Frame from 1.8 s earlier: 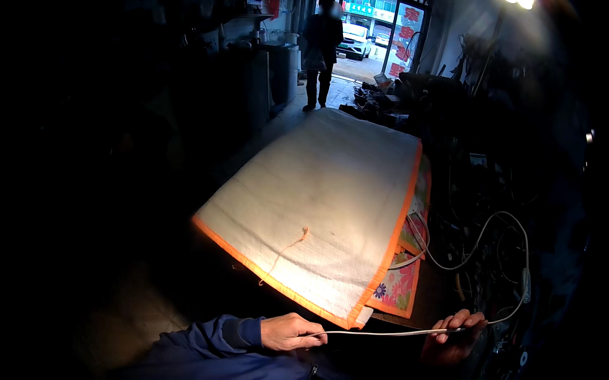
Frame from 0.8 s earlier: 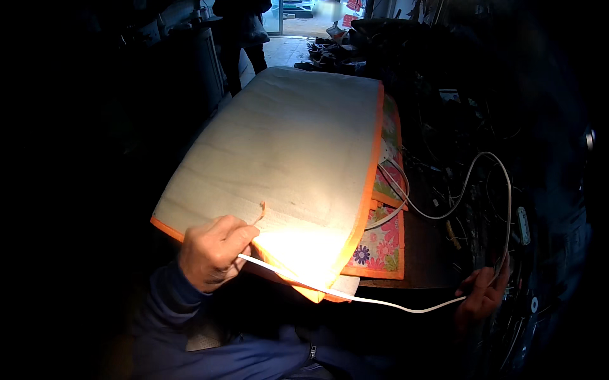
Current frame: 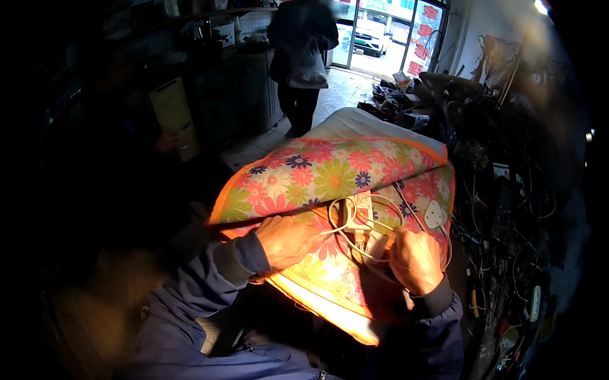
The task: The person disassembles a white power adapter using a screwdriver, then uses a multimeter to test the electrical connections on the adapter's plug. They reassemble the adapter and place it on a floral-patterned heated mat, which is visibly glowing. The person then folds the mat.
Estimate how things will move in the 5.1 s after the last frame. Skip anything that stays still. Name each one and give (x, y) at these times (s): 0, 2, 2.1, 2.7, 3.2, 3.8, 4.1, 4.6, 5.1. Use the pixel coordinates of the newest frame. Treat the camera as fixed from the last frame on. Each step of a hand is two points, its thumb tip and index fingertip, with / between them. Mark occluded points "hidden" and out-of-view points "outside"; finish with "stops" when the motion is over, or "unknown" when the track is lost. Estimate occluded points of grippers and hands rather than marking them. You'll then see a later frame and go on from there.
floral heated mat with orange trim: (333, 218) (341, 228) (341, 228) (340, 225) (349, 229) (351, 230) (346, 228) (347, 225) (344, 223)
white controller with power cord: (359, 217) (356, 214) (356, 214) (363, 219) (363, 224) (364, 228) (360, 226) (362, 231) (362, 230)
left hand: (318, 240)/(307, 241) (307, 196)/(303, 181) (316, 224)/(318, 205) (251, 164)/(253, 124) (294, 293)/(335, 281) (266, 177)/(289, 181) (262, 188)/(279, 191) stops
right hand: (394, 243)/(400, 243) (410, 257)/(426, 241) (406, 261)/(422, 246) (386, 262)/(399, 252) (432, 239)/(423, 236) (429, 229)/(426, 225) (401, 210)/(402, 203) (404, 209)/(400, 202) (399, 206)/(397, 200)

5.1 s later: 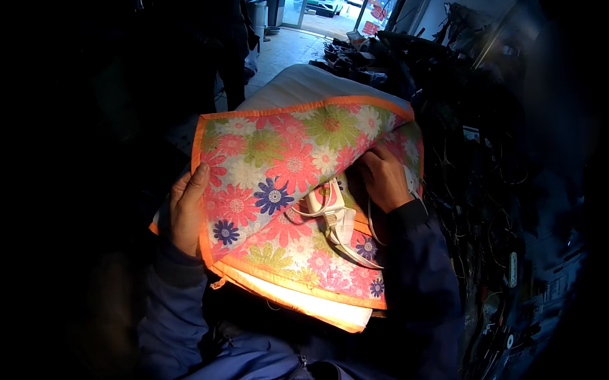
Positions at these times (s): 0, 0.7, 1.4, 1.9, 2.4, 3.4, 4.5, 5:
floral heated mat with orange trim: (304, 195) (300, 186) (330, 206) (347, 220) (313, 186) (351, 205) (309, 198) (307, 196)
white controller with power cord: (325, 199) (322, 214) (322, 214) (338, 199) (348, 144) (418, 218) stops
left hand: (204, 165)/(225, 163) (217, 165)/(236, 164) (284, 290)/(306, 282) (195, 64)/(242, 57) (202, 113)/(250, 80) (243, 232)/(256, 213) (175, 179)/(174, 158) (171, 182)/(186, 174)
right hand: (367, 170)/(363, 164) (310, 280)/(313, 278) (372, 316)/(381, 310) (331, 240)/(354, 189) (310, 149)/(312, 145) (231, 239)/(226, 225) (433, 259)/(439, 249) (435, 196)/(434, 191)

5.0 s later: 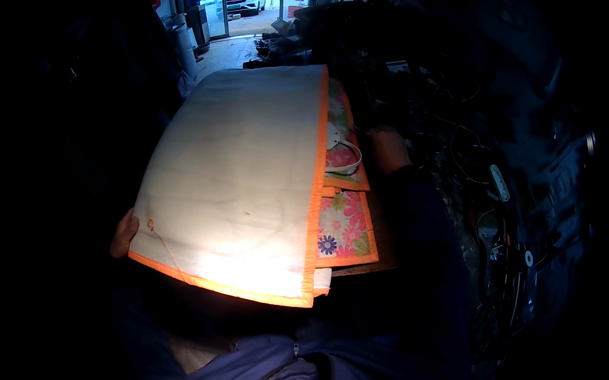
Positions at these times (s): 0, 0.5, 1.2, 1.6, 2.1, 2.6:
floral heated mat with orange trim: (252, 185) (251, 190) (231, 185) (228, 187) (220, 184) (231, 192)
left hand: (134, 216)/(147, 206) (137, 190)/(155, 187) (138, 198)/(149, 186) (148, 220)/(156, 193) (141, 304)/(162, 250) (237, 260)/(249, 257)
right hand: (376, 138)/(374, 134) (452, 210)/(454, 196) (335, 192)/(331, 168) (326, 209)/(328, 178) (286, 154)/(299, 122) (277, 157)/(294, 145)

